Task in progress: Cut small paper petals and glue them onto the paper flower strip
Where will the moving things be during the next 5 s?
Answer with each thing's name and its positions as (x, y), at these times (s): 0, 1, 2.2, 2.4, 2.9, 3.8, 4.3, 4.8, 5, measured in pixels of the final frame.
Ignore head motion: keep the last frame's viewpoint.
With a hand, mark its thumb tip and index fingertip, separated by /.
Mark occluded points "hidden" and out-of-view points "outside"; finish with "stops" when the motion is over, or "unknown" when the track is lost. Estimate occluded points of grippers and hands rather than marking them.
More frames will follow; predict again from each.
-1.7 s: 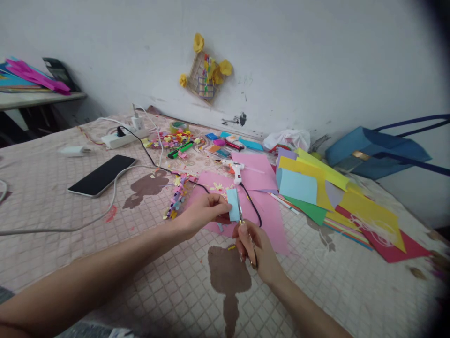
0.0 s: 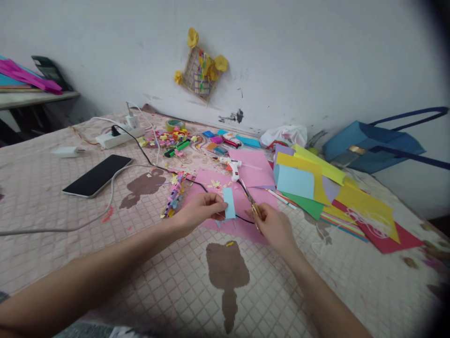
small light blue paper piece: (229, 203) (238, 225) (236, 220) stops
left hand: (230, 205)/(225, 211) (235, 230)/(238, 226) (239, 225)/(233, 227) (239, 225)/(233, 229) (239, 226)/(235, 230) (241, 228)/(233, 232) (243, 231)/(236, 234) (243, 232)/(235, 238) (241, 228)/(233, 233)
right hand: (249, 210)/(255, 218) (243, 213)/(245, 220) (240, 217)/(241, 225) (243, 215)/(241, 224) (247, 212)/(240, 221) (239, 219)/(241, 226) (242, 216)/(241, 225) (238, 221)/(240, 227) (239, 219)/(242, 226)

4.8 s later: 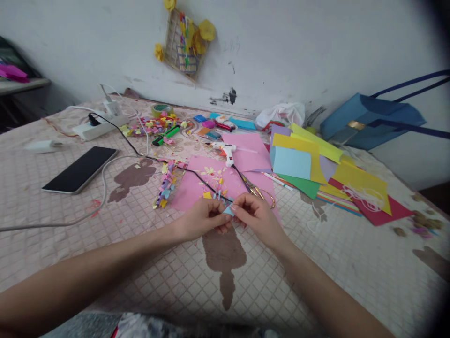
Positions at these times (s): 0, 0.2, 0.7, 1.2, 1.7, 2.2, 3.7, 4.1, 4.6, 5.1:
small light blue paper piece: (229, 210) (229, 208) (229, 206) (228, 208) (228, 210) (226, 214) (210, 179) stops
gold-handled scissors: (253, 189) (253, 189) (253, 189) (253, 189) (255, 190) (261, 184) (235, 208) stops
left hand: (237, 217)/(230, 223) (235, 213)/(228, 219) (228, 198)/(225, 207) (230, 204)/(225, 208) (228, 207)/(224, 212) (229, 212)/(230, 203) (212, 177)/(208, 183) stops
right hand: (232, 206)/(235, 212) (233, 205)/(237, 210) (234, 205)/(240, 212) (235, 204)/(238, 211) (257, 194)/(264, 198) (249, 194)/(251, 197) (246, 201)/(233, 234) stops

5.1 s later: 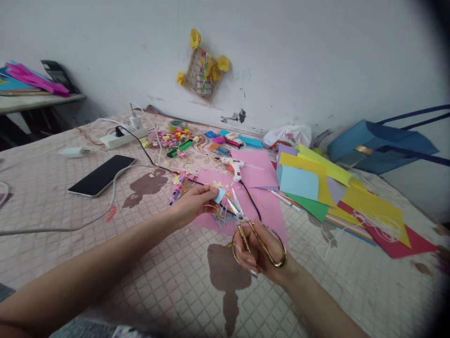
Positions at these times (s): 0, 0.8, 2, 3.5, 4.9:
small light blue paper piece: (219, 195) (223, 203) (219, 215) (237, 231) (236, 223)
gold-handled scissors: (245, 224) (244, 226) (242, 232) (249, 217) (255, 213)
left hand: (222, 191)/(216, 198) (225, 205)/(221, 206) (222, 217)/(216, 217) (232, 230)/(241, 233) (239, 229)/(233, 220)
right hand: (254, 217)/(241, 250) (251, 218)/(241, 251) (245, 226)/(249, 257) (242, 225)/(245, 236) (243, 221)/(243, 230)

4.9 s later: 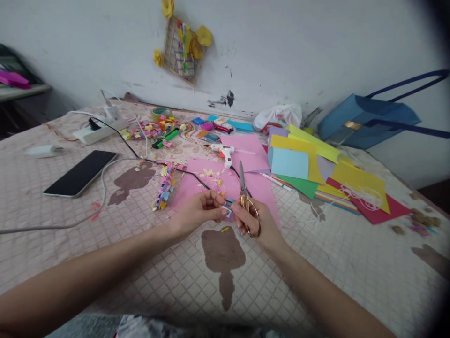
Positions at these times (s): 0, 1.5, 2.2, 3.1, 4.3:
small light blue paper piece: (227, 208) (226, 211) (227, 211) (225, 207) (214, 189)
gold-handled scissors: (244, 197) (241, 200) (242, 199) (245, 197) (232, 214)
left hand: (230, 214)/(224, 206) (231, 214)/(224, 219) (230, 204)/(228, 217) (228, 211)/(220, 216) (216, 189)/(211, 195)
right hand: (233, 206)/(235, 214) (229, 210)/(232, 216) (231, 209)/(234, 217) (233, 205)/(236, 217) (225, 217)/(236, 230)

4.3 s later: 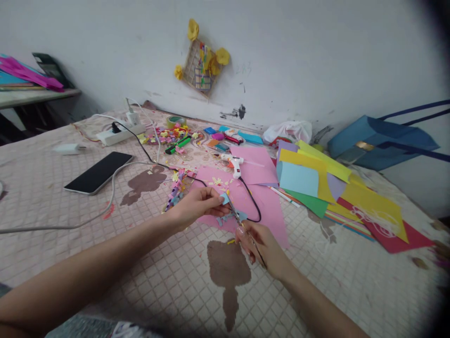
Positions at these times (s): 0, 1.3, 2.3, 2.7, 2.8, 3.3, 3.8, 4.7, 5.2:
small light blue paper piece: (224, 199) (227, 222) (240, 225) (236, 224) (237, 225) (238, 222) (235, 219) stops
gold-handled scissors: (241, 226) (250, 207) (251, 210) (249, 211) (250, 210) (253, 209) (255, 210) (252, 212) (256, 209)
left hand: (227, 199)/(221, 204) (229, 221)/(223, 225) (238, 228)/(235, 226) (237, 225)/(231, 226) (237, 226)/(231, 226) (242, 224)/(236, 226) (239, 224)/(233, 228) (241, 229)/(234, 231) (237, 217)/(232, 224)
right hand: (234, 229)/(244, 244) (247, 216)/(249, 217) (241, 222)/(244, 227) (239, 221)/(241, 229) (242, 218)/(243, 230) (241, 221)/(242, 227) (242, 217)/(246, 232) (238, 222)/(241, 229) (244, 215)/(245, 228)

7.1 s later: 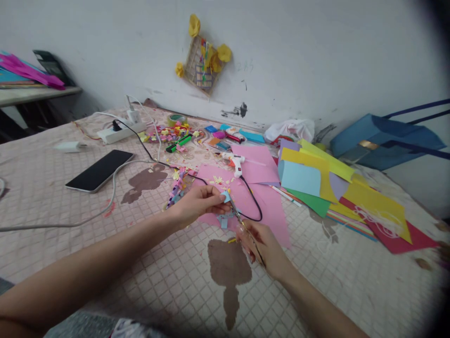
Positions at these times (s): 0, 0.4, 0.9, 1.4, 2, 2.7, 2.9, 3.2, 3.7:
small light blue paper piece: (226, 197) (225, 196) (227, 200) (237, 219) (227, 197) (227, 196) (226, 196) (230, 203) (237, 222)
gold-handled scissors: (243, 225) (243, 226) (249, 216) (252, 209) (244, 223) (244, 223) (244, 222) (247, 217) (252, 211)
left hand: (228, 198)/(222, 202) (228, 197)/(222, 201) (229, 202)/(223, 205) (239, 218)/(233, 223) (228, 196)/(222, 201) (228, 196)/(222, 200) (227, 195)/(222, 199) (230, 203)/(225, 207) (238, 213)/(234, 225)
right hand: (235, 227)/(245, 242) (236, 227)/(244, 243) (241, 219)/(245, 233) (241, 219)/(243, 227) (239, 222)/(242, 242) (239, 225)/(246, 244) (238, 226)/(246, 243) (242, 217)/(244, 234) (240, 221)/(243, 229)

